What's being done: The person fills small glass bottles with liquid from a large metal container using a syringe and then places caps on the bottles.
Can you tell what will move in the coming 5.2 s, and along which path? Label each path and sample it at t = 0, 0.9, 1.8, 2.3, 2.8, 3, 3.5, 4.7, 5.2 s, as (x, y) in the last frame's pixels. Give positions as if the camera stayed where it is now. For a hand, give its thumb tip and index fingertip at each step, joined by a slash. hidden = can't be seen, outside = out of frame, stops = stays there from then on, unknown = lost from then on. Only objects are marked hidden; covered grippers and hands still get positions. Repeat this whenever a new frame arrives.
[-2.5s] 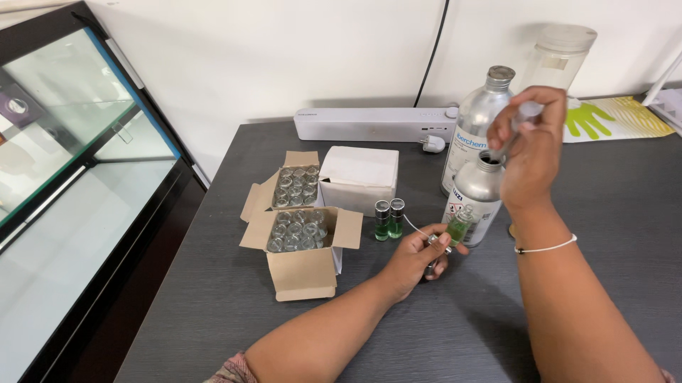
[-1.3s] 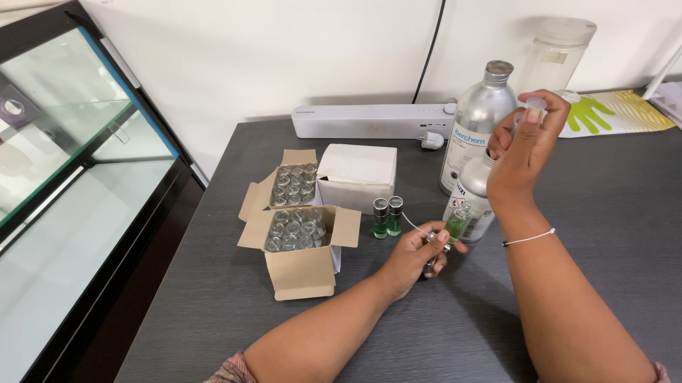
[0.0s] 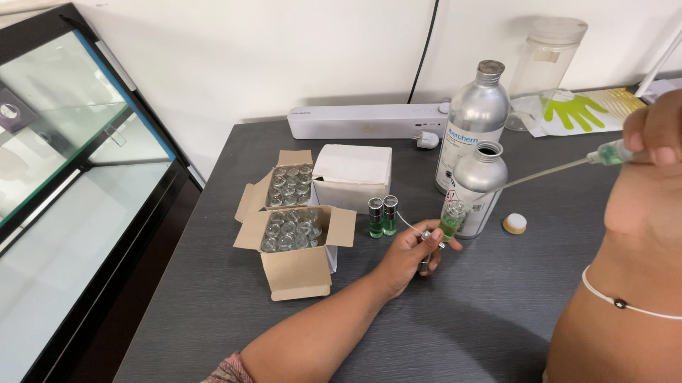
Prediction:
plastic syringe with long needle: (620, 152) (597, 149) (582, 157) (588, 155) (586, 134) (585, 123) (519, 104) (592, 121) (609, 154)
right hand: (680, 168)/(681, 157) outside/(676, 148) (663, 122)/(660, 145) (672, 129)/(665, 143) unknown

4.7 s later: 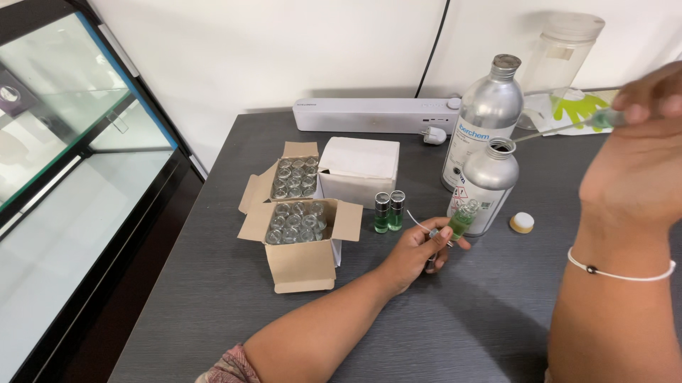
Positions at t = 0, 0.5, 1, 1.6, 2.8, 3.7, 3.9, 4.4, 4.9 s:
plastic syringe with long needle: (616, 118) (633, 153) (609, 150) (603, 153) (549, 101) (537, 101) (544, 98) (647, 119) (625, 139)
right hand: outside/(661, 117) outside outside outside (563, 95)/(550, 78) (551, 85)/(536, 80) (562, 82)/(545, 74) outside unknown

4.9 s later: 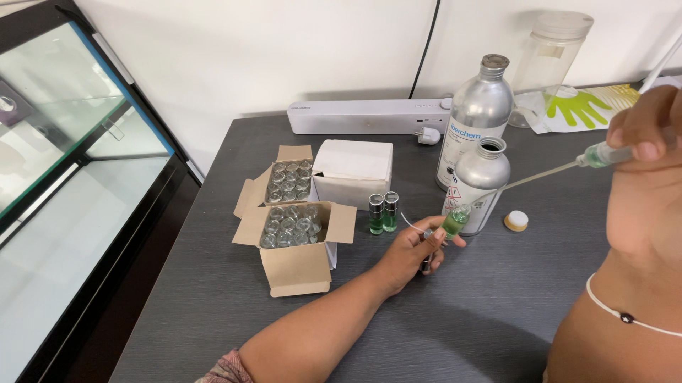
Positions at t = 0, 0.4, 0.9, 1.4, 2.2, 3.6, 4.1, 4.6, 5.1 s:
plastic syringe with long needle: (609, 135) (590, 153) (599, 155) (587, 155) hidden (503, 122) (513, 128) stops
small glass bottle with green liquid: (456, 219) (456, 221) (456, 220) (457, 220) (456, 221) (452, 219) (452, 206) (459, 215) (449, 222)
silver spray pump with dip tube: (428, 234) (428, 235) (428, 234) (429, 234) (428, 234) (425, 234) (424, 228) (417, 227) (396, 233)
shiny silver bottle cap: (425, 264) (425, 264) (426, 264) (426, 263) (426, 265) (423, 265) (428, 260) (414, 267) (377, 254)
left hand: (444, 231)/(459, 223) (444, 230)/(460, 223) (443, 230)/(459, 223) (445, 231)/(460, 223) (444, 230)/(459, 223) (439, 229)/(454, 220) (437, 218)/(452, 209) (434, 225)/(444, 215) (402, 236)/(415, 221)

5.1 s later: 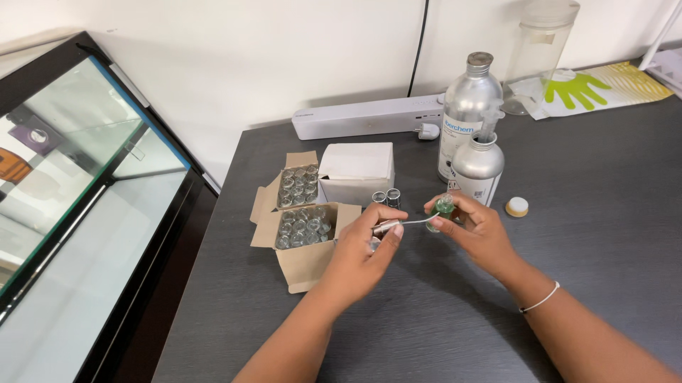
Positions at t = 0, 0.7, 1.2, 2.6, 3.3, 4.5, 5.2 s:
small glass bottle with green liquid: (440, 213) (409, 242) (408, 244) (412, 247) (410, 252) (408, 254) (412, 244)
silver spray pump with dip tube: (388, 226) (373, 219) (389, 229) (408, 222) (405, 227) (402, 234) (413, 224)
shiny silver bottle cap: (373, 245) (349, 236) (372, 242) (374, 242) (374, 243) (377, 249) (378, 251)
left hand: (393, 227)/(405, 213) (388, 220)/(381, 211) (407, 233)/(401, 219) (404, 225)/(415, 205) (408, 230)/(412, 203) (390, 248)/(412, 201) (394, 253)/(394, 186)
right hand: (430, 219)/(427, 204) (401, 254)/(396, 235) (402, 256)/(397, 240) (405, 252)/(401, 244) (405, 256)/(399, 245) (401, 259)/(394, 237) (406, 247)/(404, 237)

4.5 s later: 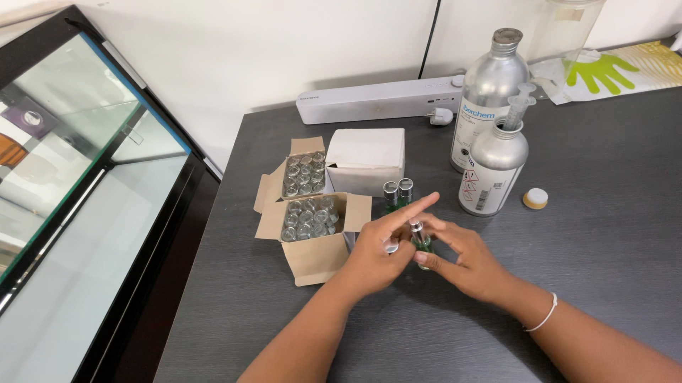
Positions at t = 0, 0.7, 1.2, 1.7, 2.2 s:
small glass bottle with green liquid: (423, 250) (428, 240) (419, 256) (419, 266) (411, 235)
silver spray pump with dip tube: (418, 230) (429, 218) (405, 241) hidden hidden
shiny silver bottle cap: (391, 246) (393, 248) (385, 242) (396, 248) (404, 218)
left hand: (405, 244)/(431, 195) (410, 249)/(411, 177) (385, 221)/(384, 174) (416, 236)/(446, 222) (425, 229)/(421, 192)
right hand: (416, 256)/(408, 232) (421, 243)/(419, 231) (409, 266)/(407, 252) (404, 279)/(399, 254) (410, 247)/(407, 231)

